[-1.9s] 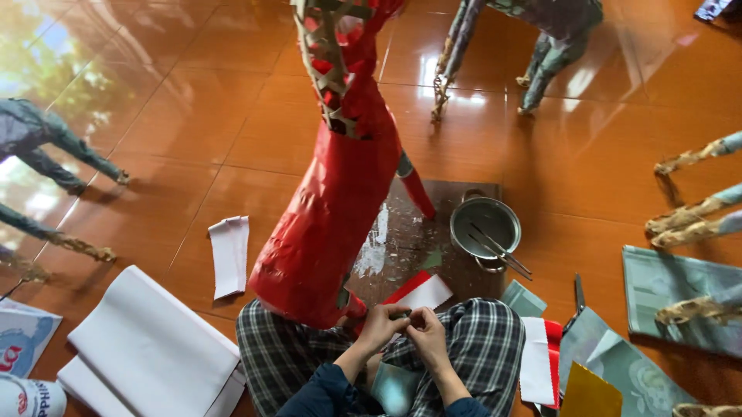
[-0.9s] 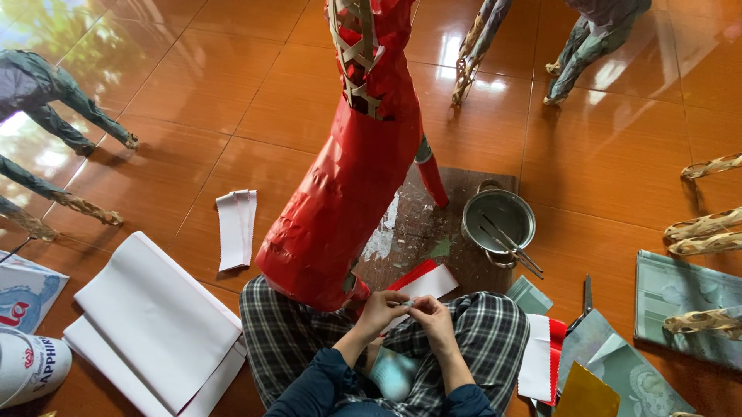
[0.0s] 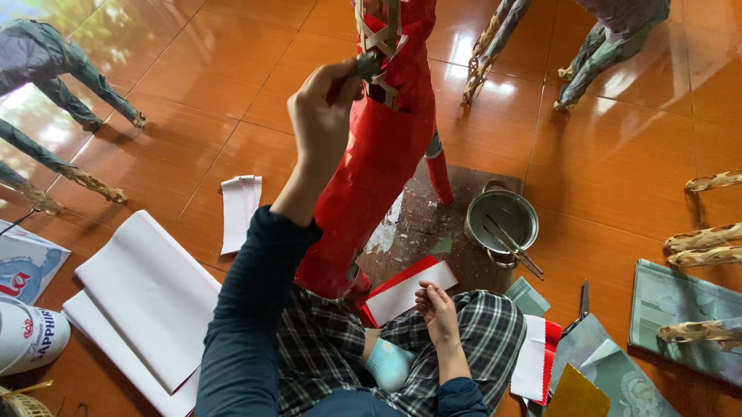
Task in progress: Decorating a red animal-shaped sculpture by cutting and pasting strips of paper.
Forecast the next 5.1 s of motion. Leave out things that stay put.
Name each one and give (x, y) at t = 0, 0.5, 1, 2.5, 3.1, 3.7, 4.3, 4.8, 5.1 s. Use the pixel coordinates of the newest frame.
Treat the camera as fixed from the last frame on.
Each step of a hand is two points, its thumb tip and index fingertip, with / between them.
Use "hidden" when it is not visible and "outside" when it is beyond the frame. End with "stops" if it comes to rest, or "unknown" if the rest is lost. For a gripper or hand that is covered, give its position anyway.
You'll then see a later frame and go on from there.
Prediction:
small gray-green paper scrap: (368, 65) (381, 56) (387, 50) hidden hidden hidden hidden hidden hidden
glue brush: (514, 251) (514, 251) (514, 251) (514, 251) (514, 251) (514, 251) (514, 251) (514, 251) (528, 235)
red paper strip with white back: (530, 357) (530, 357) (530, 357) (530, 357) (530, 357) (562, 360) (601, 375) (453, 297) (429, 298)
long white zigzag-edged paper strip: (406, 294) (406, 294) (406, 294) (406, 294) (406, 294) (448, 293) (444, 280) (453, 275) (453, 275)
left hand: (359, 83)/(357, 64) (374, 67)/(371, 57) (382, 58)/(375, 47) (352, 89)/(372, 70) (407, 310)/(411, 305) (421, 320)/(421, 287) (430, 311)/(422, 275) (427, 304)/(435, 300) (423, 300)/(426, 297)
right hand: (431, 286)/(421, 283) (426, 286)/(417, 283) (428, 284)/(418, 282) (423, 296)/(414, 295) (514, 311)/(508, 312) (551, 371)/(577, 375) (578, 381)/(586, 387) (480, 280)/(482, 281) (540, 263)/(539, 260)

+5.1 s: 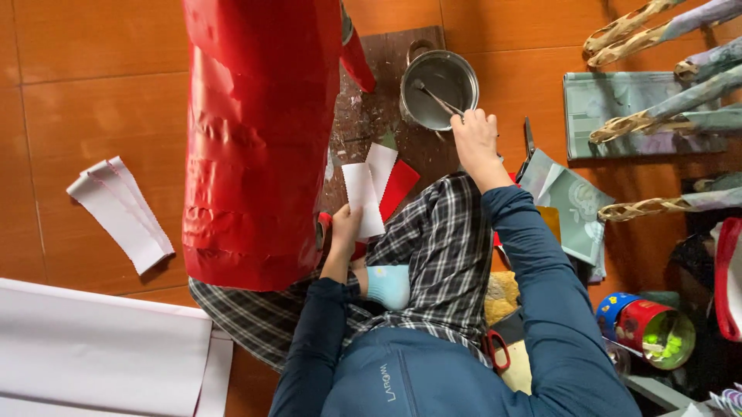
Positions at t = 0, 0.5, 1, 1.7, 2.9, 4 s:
glue brush: (446, 105) (440, 110) (373, 184) (368, 177) (353, 185) (428, 167)
red paper strip with white back: (363, 199) (357, 198) (358, 196) (357, 189) (351, 196) (339, 161)
left hand: (359, 207)/(360, 202) (352, 204)/(350, 200) (357, 203)/(350, 201) (347, 197)/(333, 199) (342, 206)/(343, 202) (327, 161)/(324, 150)
right hand: (458, 122)/(457, 120) (462, 133)/(457, 130) (416, 201)/(404, 191) (412, 212)/(405, 200) (386, 211)/(375, 194) (451, 214)/(445, 199)

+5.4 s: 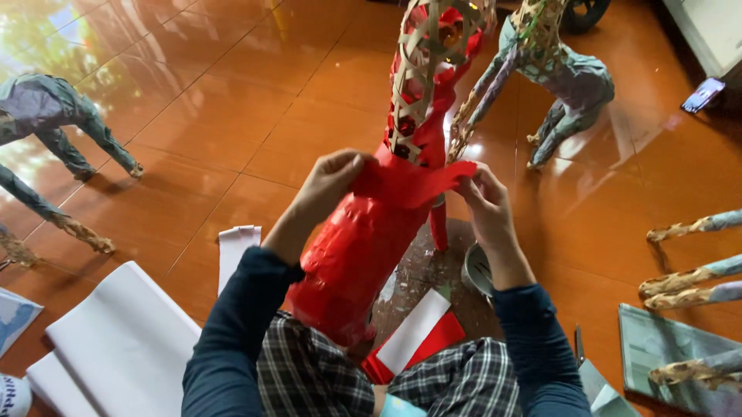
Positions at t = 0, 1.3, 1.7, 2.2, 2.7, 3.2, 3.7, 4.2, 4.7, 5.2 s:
red paper strip with white back: (408, 182) (403, 167) (404, 170) (403, 163) (403, 168) hidden hidden hidden hidden hidden
red paper strip with white back: (537, 388) (537, 388) (537, 388) (537, 388) (537, 388) (537, 388) (528, 388) (540, 376) (504, 327) (416, 334)
left hand: (364, 160)/(372, 159) (381, 126)/(398, 122) (382, 123)/(394, 114) (383, 125)/(391, 111) (370, 133)/(369, 114) outside/(430, 406) (396, 361)/(401, 359) (396, 357)/(402, 357) (430, 358)/(428, 327) (410, 341)/(405, 345)
right hand: (458, 180)/(457, 179) (445, 151)/(455, 127) (431, 182)/(435, 150) (433, 170)/(454, 139) (463, 198)/(487, 176) (455, 321)/(457, 309) (538, 369)/(544, 365) (526, 382)/(562, 380) (500, 354)/(498, 346) (502, 308)/(505, 297)

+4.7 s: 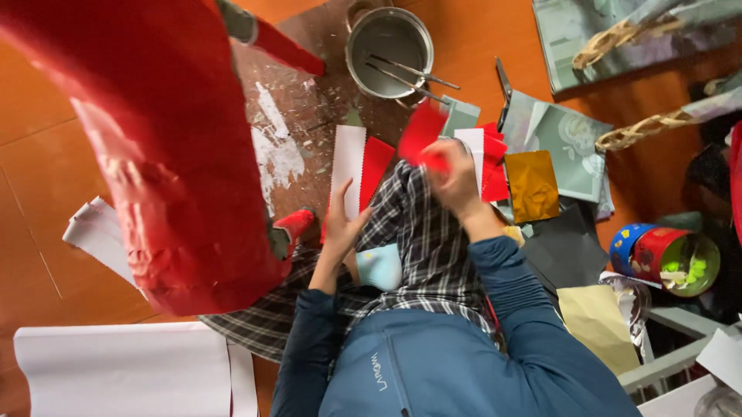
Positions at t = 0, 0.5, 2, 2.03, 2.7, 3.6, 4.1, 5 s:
glue brush: (406, 83) (400, 75) (345, 161) (346, 155) (345, 153) (405, 136) (396, 98) (396, 98)
red paper strip with white back: (423, 134) (349, 183) (338, 181) (338, 182) (335, 194) (327, 180) (318, 198) (142, 273)
left hand: (372, 208)/(352, 180) (350, 192)/(349, 197) (342, 200)/(344, 196) (341, 201)/(343, 196) (333, 201)/(330, 201) (321, 183)/(326, 170) (306, 196)/(316, 190) (150, 204)/(130, 189)
right hand: (432, 163)/(427, 158) (418, 97)/(415, 84) (360, 184)/(342, 172) (359, 181)/(343, 167) (358, 181)/(345, 169) (435, 192)/(423, 176) (351, 199)/(336, 164) (264, 78)/(263, 85)

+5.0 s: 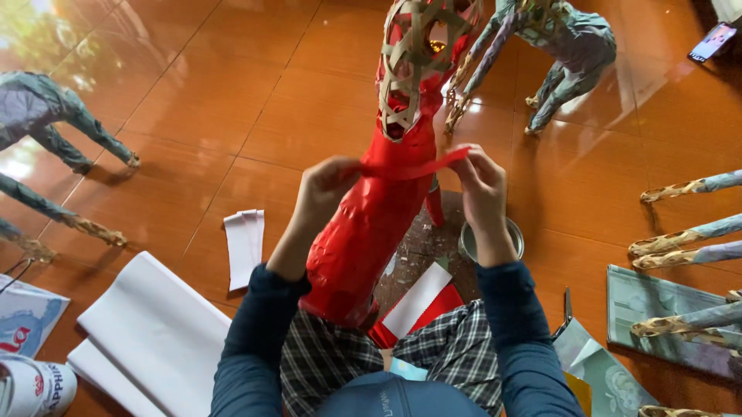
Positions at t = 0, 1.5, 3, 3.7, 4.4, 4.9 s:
red paper strip with white back: (412, 168) (395, 148) hidden hidden hidden hidden
red paper strip with white back: (514, 316) (514, 316) (514, 316) (513, 323) (457, 293) (410, 286)
left hand: (363, 178)/(364, 167) (359, 108)/(379, 97) (333, 134)/(341, 107) (438, 326)/(445, 316) (430, 314)/(442, 288) (395, 295)/(400, 288)
right hand: (453, 158)/(448, 162) (428, 120)/(415, 103) (456, 227)/(465, 201) (500, 336)/(517, 344) (450, 316)/(441, 302) (482, 264)/(488, 260)

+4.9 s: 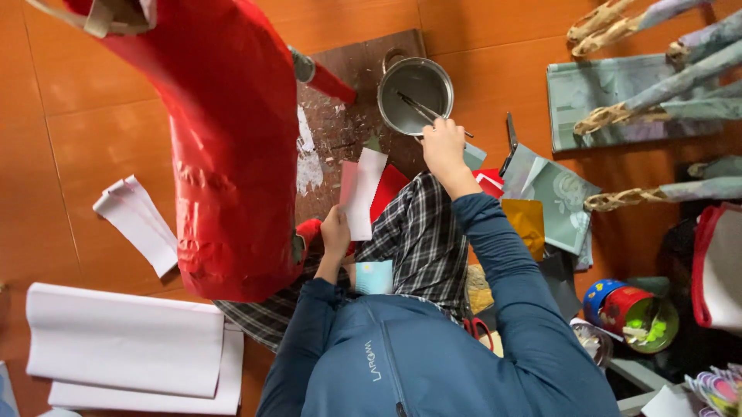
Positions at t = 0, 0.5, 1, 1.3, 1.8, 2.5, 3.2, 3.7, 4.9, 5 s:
glue brush: (423, 112) (413, 120) (359, 159) (329, 206) (352, 223) (333, 192) (413, 126) (414, 122) hidden hidden
red paper strip with white back: (354, 203) (339, 194) (332, 201) (331, 213) (323, 203) (331, 205) (331, 206) (334, 220) (67, 194) outside
left hand: (344, 214)/(346, 204) (333, 205)/(336, 198) (334, 209)/(334, 204) (325, 213)/(325, 212) (310, 201)/(323, 206) (328, 212)/(328, 206) (332, 215)/(330, 210) (327, 221)/(331, 214) (131, 124)/(125, 112) (73, 73)/(86, 67)
right hand: (421, 142)/(427, 136) (435, 141)/(434, 137) (394, 185)/(383, 172) (362, 215)/(346, 205) (389, 242)/(376, 233) (364, 214)/(351, 198) (432, 152)/(428, 144) (360, 176)/(355, 164) (298, 24)/(288, 34) outside

